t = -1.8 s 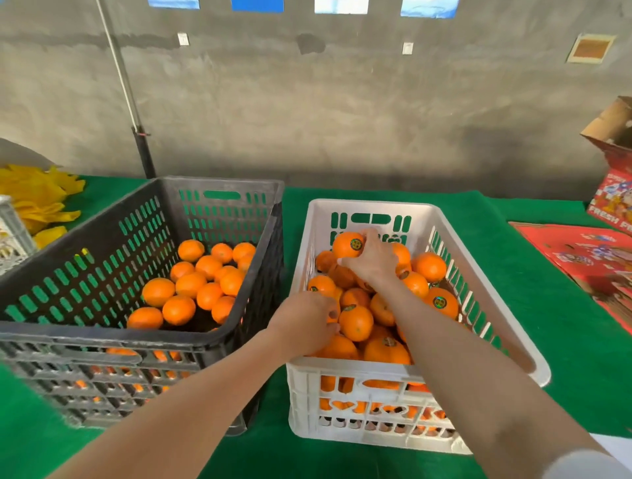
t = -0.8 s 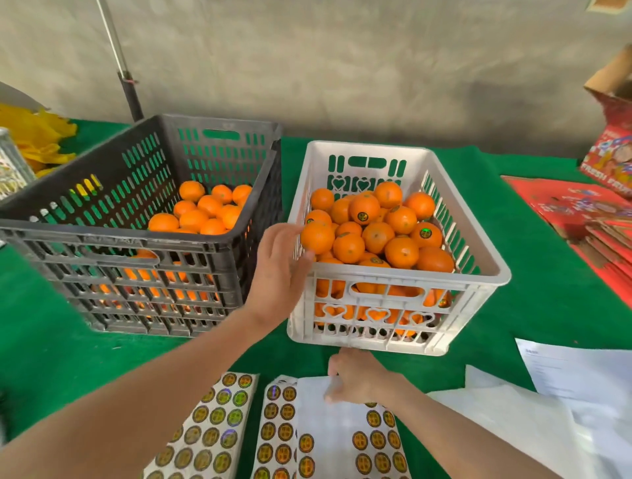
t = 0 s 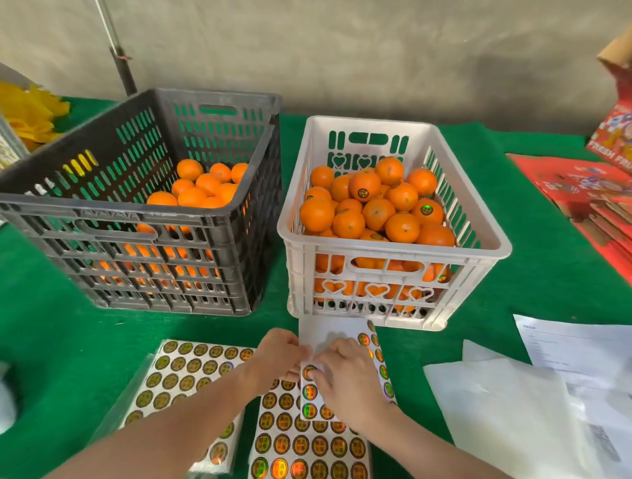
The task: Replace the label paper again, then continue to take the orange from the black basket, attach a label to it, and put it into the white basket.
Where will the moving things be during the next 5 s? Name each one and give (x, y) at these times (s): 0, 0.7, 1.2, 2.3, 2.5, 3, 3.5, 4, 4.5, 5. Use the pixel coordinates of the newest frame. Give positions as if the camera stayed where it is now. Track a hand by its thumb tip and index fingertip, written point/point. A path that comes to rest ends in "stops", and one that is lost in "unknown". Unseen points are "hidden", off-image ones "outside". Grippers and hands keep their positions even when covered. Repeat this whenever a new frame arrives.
partly used label sheet: (341, 365) (336, 346) stops
round gold label: (310, 373) (285, 229) hidden (218, 102) (217, 89) (271, 170) (297, 185) (323, 203) (369, 157) hidden
orange: hidden hidden hidden (187, 145) (206, 147) (266, 180) (289, 192) (310, 206) (360, 162) (343, 157)
left hand: (307, 349)/(305, 356) (296, 335)/(296, 322) (120, 158)/(129, 150) (164, 160)/(167, 109) (192, 172)/(180, 99) (240, 144)/(260, 125) (281, 166)/(295, 143) (316, 184)/(333, 169) (348, 215)/(345, 219) (344, 208)/(342, 216)
right hand: (305, 389)/(313, 376) (291, 241)/(285, 233) (190, 147)/(179, 110) (202, 111)/(214, 98) (176, 133)/(210, 88) (269, 161)/(263, 168) (294, 174)/(299, 179) (298, 226)/(318, 170) (353, 169)/(369, 136) (354, 145)/(364, 130)

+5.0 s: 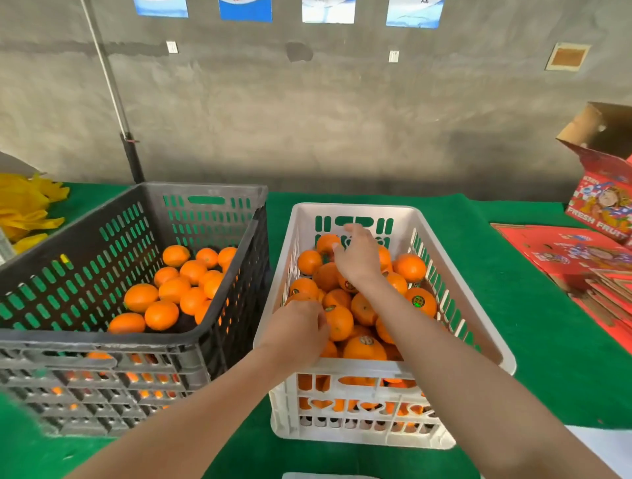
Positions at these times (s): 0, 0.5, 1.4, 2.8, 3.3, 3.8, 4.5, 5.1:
partly used label sheet: (326, 476) outside outside outside outside outside stops
round gold label: hidden hidden (317, 477) (317, 478) (334, 451) (215, 257) (152, 236) (190, 206)
orange: hidden hidden hidden hidden hidden hidden (105, 346) (153, 270)
left hand: (328, 314)/(326, 322) (310, 367)/(315, 352) outside (323, 462)/(324, 478) (323, 459)/outside (187, 373)/(202, 362) (128, 359)/(141, 346) (143, 291)/(162, 257)
right hand: (337, 241)/(346, 225) outside/(335, 455) outside/(323, 477) (321, 478)/(323, 478) (340, 456)/(338, 469) (213, 287)/(213, 262) (164, 257)/(153, 231) (186, 236)/(187, 207)

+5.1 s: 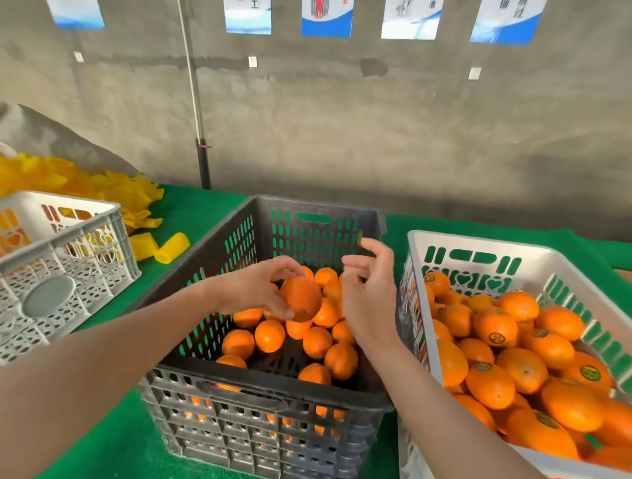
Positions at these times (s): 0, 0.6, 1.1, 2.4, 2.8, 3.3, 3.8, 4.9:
round gold label: (359, 238) (437, 296) (489, 383) hidden hidden hidden hidden hidden
orange: (299, 298) (361, 284) (418, 335) (465, 284) (447, 285) stops
round gold label: hidden hidden hidden hidden outside outside outside (369, 239)
left hand: (290, 320)/(305, 283) (367, 264)/(381, 279) (457, 319)/(453, 341) (491, 386)/(485, 381) (490, 375)/(487, 376) outside outside (292, 331)/(309, 326)
right hand: (350, 270)/(358, 238) (435, 307)/(429, 293) (493, 368)/(482, 373) (486, 297)/(509, 270) outside outside outside (361, 275)/(357, 238)

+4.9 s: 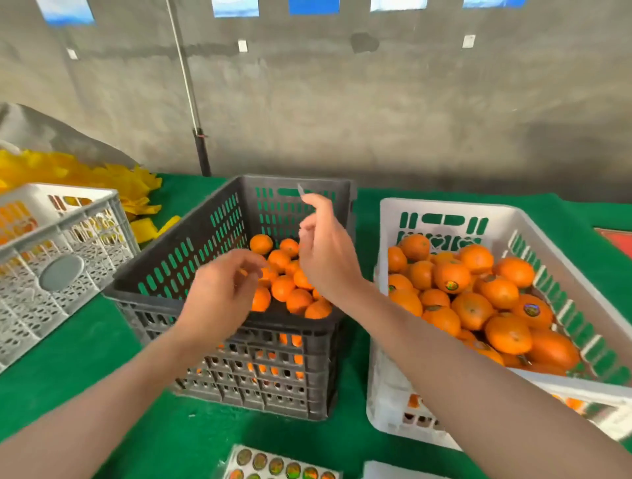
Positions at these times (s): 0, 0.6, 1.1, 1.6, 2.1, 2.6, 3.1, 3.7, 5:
partly used label sheet: (400, 471) (400, 471) (400, 471) (400, 471) (400, 471) (400, 471) (400, 471) outside outside
round gold label: (301, 190) (287, 209) (302, 211) (317, 250) (384, 297) (456, 249) hidden hidden hidden
orange: hidden (295, 343) (275, 252) (311, 254) (354, 291) (433, 255) (421, 274) stops
left hand: (252, 274)/(265, 269) (306, 339)/(304, 332) (272, 236)/(281, 241) (307, 250)/(324, 235) (365, 294)/(378, 267) (431, 310)/(430, 300) (428, 306)/(427, 316) (440, 342)/(434, 358) outside
right hand: (308, 226)/(303, 195) (303, 237)/(294, 207) (309, 215)/(309, 218) (324, 248)/(324, 256) (370, 292)/(397, 243) (424, 267)/(445, 240) (445, 263)/(450, 243) outside (439, 465)/(445, 470)

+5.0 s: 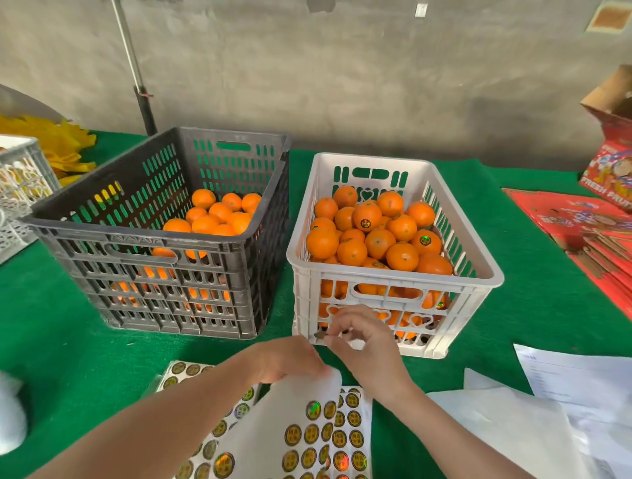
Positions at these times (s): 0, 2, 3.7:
round gold label: (320, 335) (227, 144) (351, 202)
orange: hidden (196, 181) (341, 202)
left hand: (330, 374)/(321, 379) (203, 178)/(217, 165) (312, 203)/(317, 204)
right hand: (325, 338)/(325, 337) (229, 145)/(227, 143) (325, 223)/(338, 178)

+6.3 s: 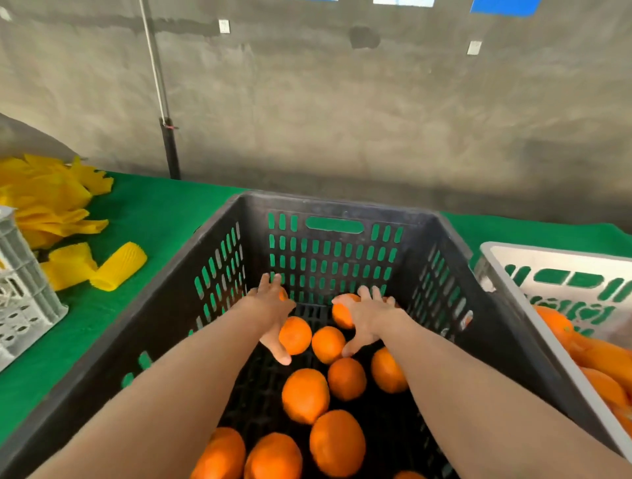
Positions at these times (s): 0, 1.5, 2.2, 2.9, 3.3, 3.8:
orange: hidden outside outside outside (459, 473) outside
orange: (345, 311) (352, 397) (309, 379) hidden hidden hidden
right hand: (346, 355)/(334, 294) (320, 391)/(343, 396) (296, 411)/(307, 356) outside unknown

